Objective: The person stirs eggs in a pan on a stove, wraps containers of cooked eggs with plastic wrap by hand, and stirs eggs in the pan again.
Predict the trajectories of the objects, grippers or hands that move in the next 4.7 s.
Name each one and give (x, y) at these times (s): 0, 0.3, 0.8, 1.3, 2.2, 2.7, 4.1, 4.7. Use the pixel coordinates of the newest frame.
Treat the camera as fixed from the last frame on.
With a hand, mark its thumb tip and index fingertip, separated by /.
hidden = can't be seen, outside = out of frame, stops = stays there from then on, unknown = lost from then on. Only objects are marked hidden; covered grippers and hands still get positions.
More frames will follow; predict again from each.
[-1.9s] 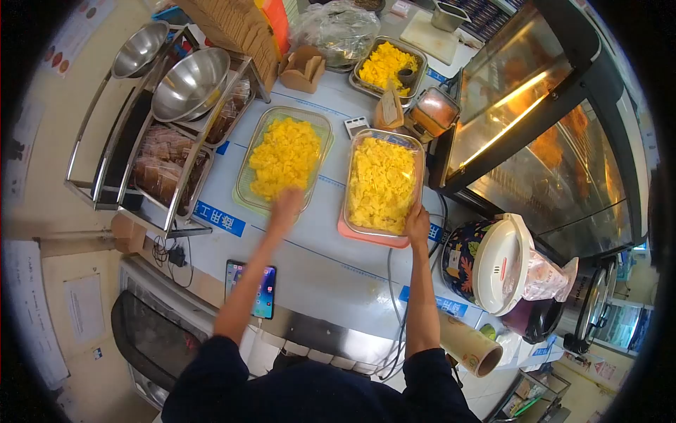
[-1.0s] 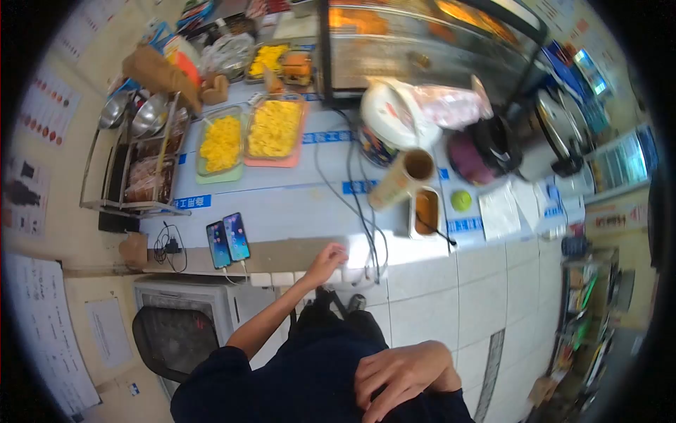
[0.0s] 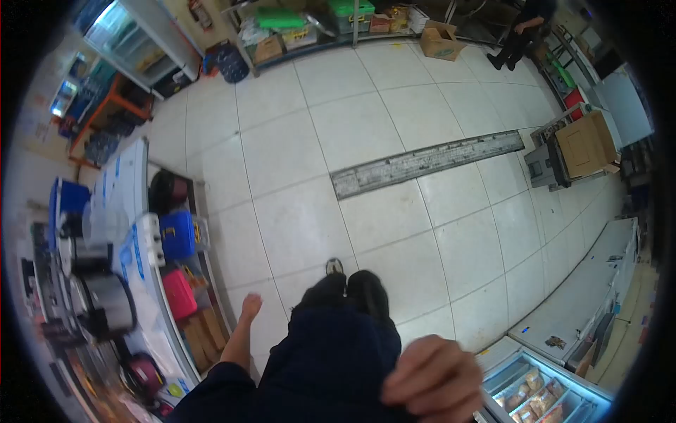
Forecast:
left hand: (263, 302)/(261, 302) (331, 117)/(333, 120) (350, 77)/(349, 80) outside outside stops
right hand: outside (514, 26)/(518, 25) outside outside outside outside stops

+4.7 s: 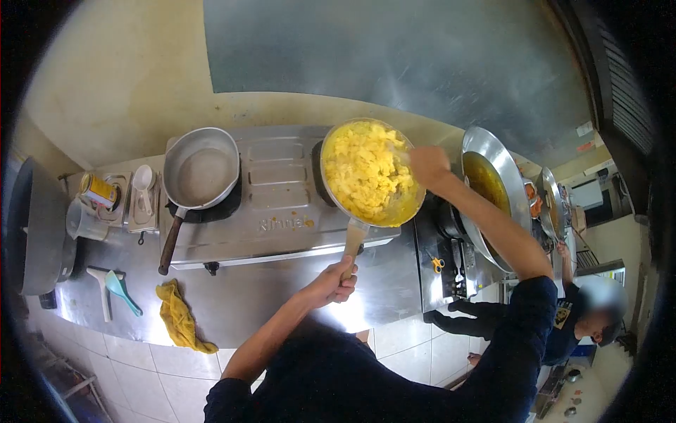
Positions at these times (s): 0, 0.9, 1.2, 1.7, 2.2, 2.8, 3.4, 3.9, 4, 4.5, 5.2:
frying pan of scrambled eggs: (373, 172) (452, 215) (411, 211) (398, 194) (387, 191) (368, 184) (348, 190) (345, 201) (347, 199) (353, 196) (355, 194)
beige spatula: (405, 155) (417, 229) (376, 203) (396, 165) (398, 174) (371, 168) (374, 213) (394, 181) (383, 186) (375, 220) (361, 207)
left hand: (350, 254)/(354, 273) (341, 251)/(346, 268) (345, 254)/(351, 271) (346, 256)/(351, 271) (341, 254)/(348, 270) (334, 248)/(338, 268) stops
right hand: (414, 166)/(420, 167) (430, 229)/(428, 224) (381, 202)/(381, 194) (404, 185)/(407, 184) (419, 188)/(422, 184) (399, 181)/(396, 172) (406, 223)/(392, 208) (406, 188)/(406, 183) (408, 203)/(407, 193) (401, 222)/(400, 216) (394, 216)/(386, 205)

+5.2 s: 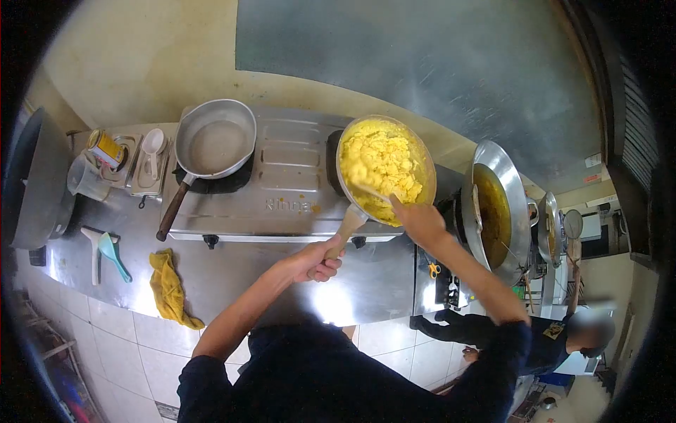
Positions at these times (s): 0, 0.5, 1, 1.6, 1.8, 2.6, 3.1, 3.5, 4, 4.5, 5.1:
frying pan of scrambled eggs: (386, 170) (389, 169) (392, 169) (390, 167) (388, 168) (393, 168) (394, 169) (408, 170) (401, 171) (392, 167) (385, 168)
beige spatula: (376, 195) (405, 150) (437, 187) (369, 163) (398, 176) (407, 153) (395, 187) (406, 201) (422, 191) (418, 167) (409, 177)
left hand: (339, 234)/(342, 256) (344, 238)/(348, 258) (343, 238)/(346, 258) (346, 234)/(344, 258) (346, 238)/(346, 260) (350, 241)/(352, 262) (350, 241)/(354, 261) (353, 239)/(357, 259) (355, 244)/(359, 262) (355, 245)/(361, 264) (347, 241)/(352, 262)
right hand: (403, 212)/(396, 200) (410, 170)/(410, 171) (453, 197)/(452, 196) (388, 187)/(388, 181) (435, 198)/(424, 182) (415, 176)/(416, 166) (404, 211)/(405, 200) (413, 222)/(413, 217) (422, 216)/(422, 210) (428, 186)/(431, 184) (438, 197)/(431, 184)

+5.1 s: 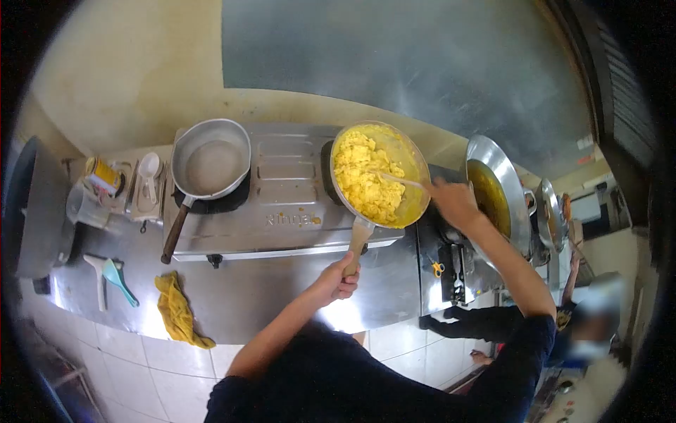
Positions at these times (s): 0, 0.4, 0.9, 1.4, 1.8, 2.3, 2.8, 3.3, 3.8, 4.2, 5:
beige spatula: (405, 181) (370, 203) (405, 161) (391, 201) (396, 216) (404, 212) (412, 162) (409, 186) (384, 188) (397, 181) (406, 181)
right hand: (435, 197)/(426, 186) (402, 224)/(389, 205) (416, 180)/(418, 180) (412, 217)/(411, 207) (421, 227)/(423, 223) (425, 222)/(429, 223) (426, 175)/(427, 178) (450, 201)/(432, 184) (397, 204)/(391, 189) (414, 199)/(415, 193) (423, 202)/(425, 201)

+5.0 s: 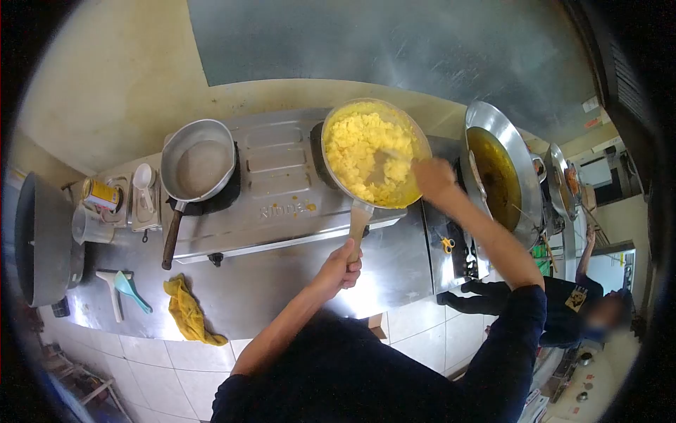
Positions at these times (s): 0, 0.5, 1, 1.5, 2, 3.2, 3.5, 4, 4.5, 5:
beige spatula: (399, 157) (398, 170) (395, 146) (407, 140) (390, 157) (377, 180) (380, 170) (389, 183) (392, 196) (399, 201)
left hand: (350, 237)/(359, 257) (347, 237)/(356, 256) (344, 235)/(353, 255) (341, 234)/(348, 256) (336, 231)/(338, 254) (344, 229)/(353, 249) (339, 225)/(347, 245) (318, 231)/(337, 242) (196, 317)/(176, 314) (262, 293)/(253, 279)
right hand: (420, 178)/(422, 176) (428, 182)/(432, 184) (419, 154)/(426, 158) (421, 157)/(422, 157) (440, 164)/(421, 149) (405, 187)/(393, 171) (412, 172)/(403, 162) (420, 183)/(411, 172) (429, 203)/(418, 188) (424, 204)/(417, 193)

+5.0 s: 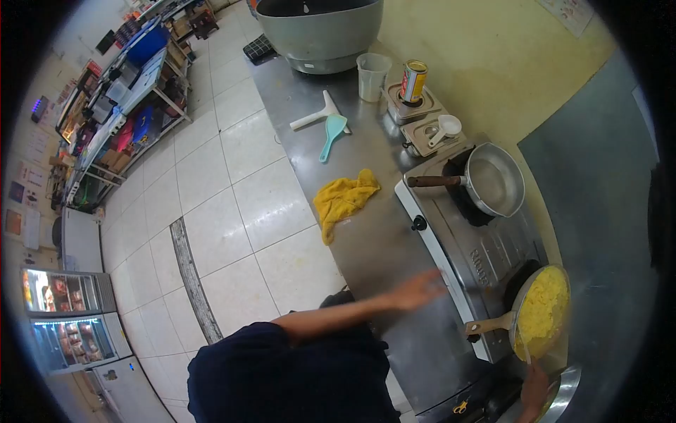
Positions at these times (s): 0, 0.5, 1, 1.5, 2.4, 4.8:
frying pan of scrambled eggs: (541, 313) (543, 314) (548, 314) (550, 344) (491, 405) hidden
beige spatula: (526, 350) (527, 345) (557, 313) (527, 334) hidden hidden
left hand: (439, 286)/(437, 271) (494, 333)/(489, 340) (498, 333)/(485, 343) (495, 324)/(488, 333) (301, 364)/(311, 361) outside
right hand: (531, 367)/(534, 359) (532, 367)/(532, 366) (549, 331)/(549, 331) (515, 351)/(516, 351) (224, 352)/(228, 340) outside

